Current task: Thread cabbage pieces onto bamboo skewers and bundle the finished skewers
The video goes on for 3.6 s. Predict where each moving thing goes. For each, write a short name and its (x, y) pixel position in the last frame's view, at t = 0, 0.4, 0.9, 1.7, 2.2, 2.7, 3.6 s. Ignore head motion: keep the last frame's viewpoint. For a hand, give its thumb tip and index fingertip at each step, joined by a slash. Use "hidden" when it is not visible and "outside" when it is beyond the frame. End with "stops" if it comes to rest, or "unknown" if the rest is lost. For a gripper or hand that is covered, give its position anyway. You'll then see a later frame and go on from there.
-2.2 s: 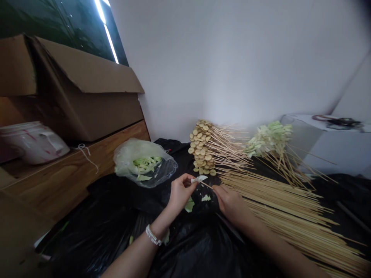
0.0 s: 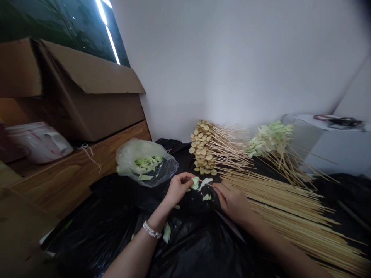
bamboo skewer: (211, 185) (211, 186) (210, 186) (209, 187) (210, 188) (212, 192) (208, 195)
whitish cabbage piece: (205, 182) (205, 183) (204, 183) (205, 184) (206, 183) (208, 187) (204, 191)
light green cabbage piece: (195, 183) (196, 182) (195, 179) (197, 179) (201, 183) (205, 188) (202, 192)
black plastic sheet: (198, 246) (198, 246) (198, 246) (198, 246) (198, 246) (198, 246) (182, 260)
left hand: (196, 181)/(196, 179) (196, 177)/(196, 175) (196, 180)/(193, 175) (198, 182)/(196, 178) (200, 185)/(200, 178) (203, 193)/(204, 179) (192, 231)/(200, 217)
right hand: (216, 189)/(211, 189) (216, 190)/(212, 190) (216, 190)/(211, 189) (215, 192)/(211, 192) (215, 194)/(210, 193) (215, 197)/(210, 196) (215, 200)/(209, 199)

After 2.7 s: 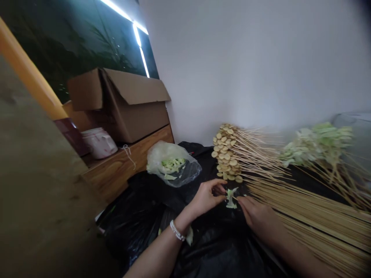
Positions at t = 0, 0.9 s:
black plastic sheet: (220, 249) (205, 262)
left hand: (227, 198)/(228, 184) (217, 235)/(224, 222)

